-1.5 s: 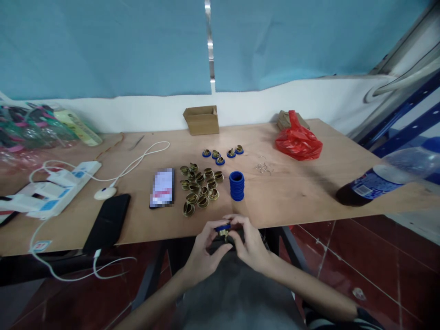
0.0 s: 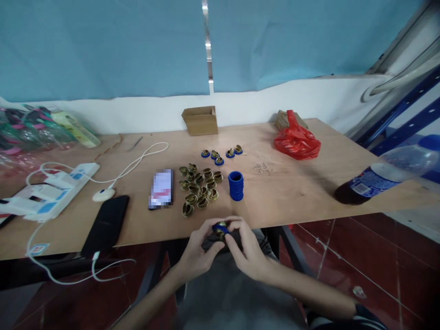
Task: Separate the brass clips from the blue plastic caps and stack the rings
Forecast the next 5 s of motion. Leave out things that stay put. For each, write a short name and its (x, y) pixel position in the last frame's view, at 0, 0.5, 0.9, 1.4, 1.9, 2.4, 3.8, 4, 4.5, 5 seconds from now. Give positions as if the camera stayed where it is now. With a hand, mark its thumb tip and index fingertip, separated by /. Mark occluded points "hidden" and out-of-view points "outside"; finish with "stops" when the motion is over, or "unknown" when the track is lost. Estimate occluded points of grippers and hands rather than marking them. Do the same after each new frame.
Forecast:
blue plastic ring: (220, 229) (221, 232) (222, 229) (216, 208) (235, 173) stops
brass clip: (222, 226) (225, 228) (227, 227) (242, 211) (236, 215) (238, 213) (228, 225) (229, 225) (203, 221) (193, 211)
left hand: (221, 241)/(224, 223) (216, 231)/(222, 222) (226, 240)/(222, 220) (219, 216)/(212, 195) (237, 180)/(232, 161) (230, 186)/(226, 174) (229, 230)/(235, 221) (229, 231)/(234, 222) (208, 222)/(205, 217) (193, 214)/(195, 206)
right hand: (229, 237)/(227, 234) (228, 227)/(229, 232) (231, 226)/(232, 231) (247, 212)/(248, 218) (240, 216)/(240, 221) (243, 214)/(243, 218) (233, 231)/(240, 240) (233, 233)/(243, 243) (259, 179)/(260, 184) (243, 156)/(239, 154)

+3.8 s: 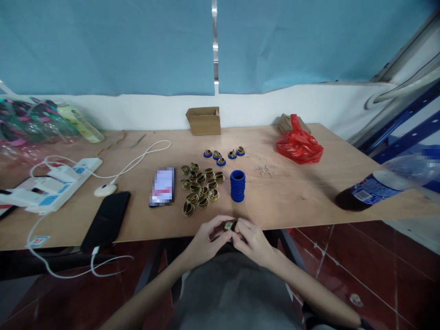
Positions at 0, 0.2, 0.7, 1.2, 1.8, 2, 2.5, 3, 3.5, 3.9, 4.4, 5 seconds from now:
brass clip: (229, 225) (230, 226) (204, 221) (194, 210) stops
blue plastic ring: (221, 162) (221, 162) (221, 162) (221, 162) (225, 159) (240, 156) (229, 227) (224, 223) (224, 222) (225, 224) (226, 227) (225, 228)
brass clip: (221, 160) (221, 160) (221, 160) (221, 160) (225, 156) (241, 152) (232, 226) (225, 228) (223, 228) (224, 230) (225, 235) (225, 225)
left hand: (230, 231)/(235, 222) (229, 232)/(235, 223) (208, 222)/(206, 217) (194, 213)/(196, 205) (213, 222)/(221, 218) (212, 223)/(221, 220) (218, 230)/(222, 227) (225, 224)/(231, 225) (230, 232)/(234, 222) (229, 236)/(233, 223) (229, 244)/(234, 225) (225, 238)/(229, 223)
right hand: (233, 232)/(240, 242) (233, 234)/(242, 244) (261, 181)/(262, 187) (245, 158)/(242, 156) (228, 155)/(228, 157) (245, 152)/(244, 153) (243, 224)/(234, 224) (233, 233)/(225, 231) (232, 226)/(231, 221) (234, 227)/(232, 225) (236, 229)/(234, 228) (235, 230)/(232, 232)

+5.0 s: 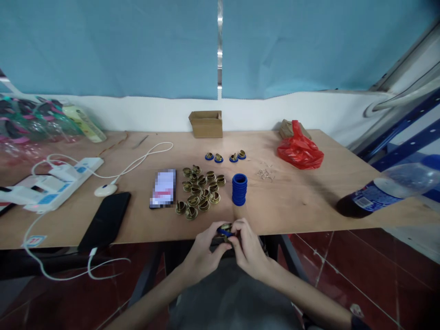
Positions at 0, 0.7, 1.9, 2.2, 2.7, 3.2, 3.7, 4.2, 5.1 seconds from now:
blue plastic ring: (225, 232) (224, 232) (221, 201) (239, 177) (239, 176) (240, 176) hidden hidden hidden
brass clip: (226, 228) (229, 229) (230, 225) (230, 226) (230, 225) (233, 226) (231, 224) (230, 225) (204, 214)
left hand: (225, 242)/(229, 227) (221, 229)/(228, 216) (224, 207)/(226, 193) (242, 181)/(243, 172) (242, 181)/(242, 168) (235, 203)/(236, 189) (229, 222)/(235, 217) (233, 232)/(234, 223) (207, 220)/(213, 216)
right hand: (235, 234)/(233, 236) (234, 234)/(236, 237) (231, 232)/(235, 237) (231, 232)/(236, 236) (231, 232)/(235, 236) (233, 230)/(239, 235) (229, 234)/(236, 238) (233, 227)/(242, 237) (267, 178)/(264, 170)

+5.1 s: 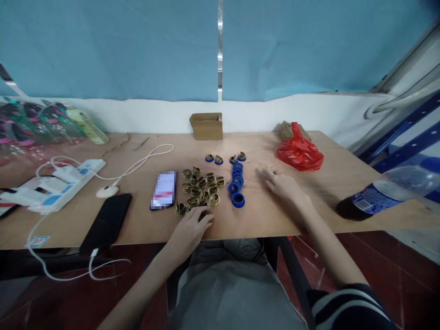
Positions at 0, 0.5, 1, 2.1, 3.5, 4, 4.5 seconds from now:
stack of blue rings: (237, 178) (237, 178) (236, 180) (236, 176) (239, 168) stops
right hand: (267, 180)/(264, 172) (241, 162)/(242, 162) (235, 188)/(233, 169) (242, 177)/(236, 169) (244, 165)/(238, 165) (240, 164)/(236, 163) (238, 164)/(235, 163)

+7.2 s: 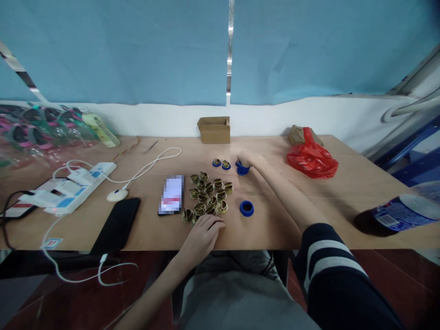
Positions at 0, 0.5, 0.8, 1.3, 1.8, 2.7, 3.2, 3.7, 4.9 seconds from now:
stack of blue rings: (242, 169) (244, 169) (245, 169) (256, 186) (255, 184) (255, 189) (257, 192) (259, 189) (252, 200)
left hand: (216, 228)/(225, 228) (216, 228)/(225, 227) (215, 227)/(225, 225) (249, 201)/(246, 178) (246, 191)/(245, 178) (247, 196)/(248, 175) (241, 188)/(246, 184) (247, 197)/(245, 186) (251, 218)/(246, 197)

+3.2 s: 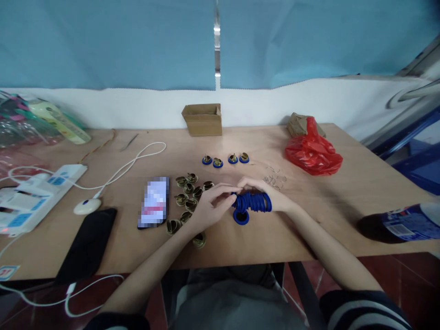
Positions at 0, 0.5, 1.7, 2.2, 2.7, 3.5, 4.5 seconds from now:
stack of blue rings: (254, 202) (256, 198) (247, 209) (248, 209) (245, 208) (245, 207) (243, 204)
left hand: (234, 197)/(241, 191) (242, 208)/(239, 193) (246, 231)/(240, 204) (246, 225)/(244, 204) (247, 227)/(244, 201) stops
right hand: (244, 206)/(240, 195) (245, 201)/(242, 193) (244, 215)/(250, 208) (248, 212)/(253, 204) stops

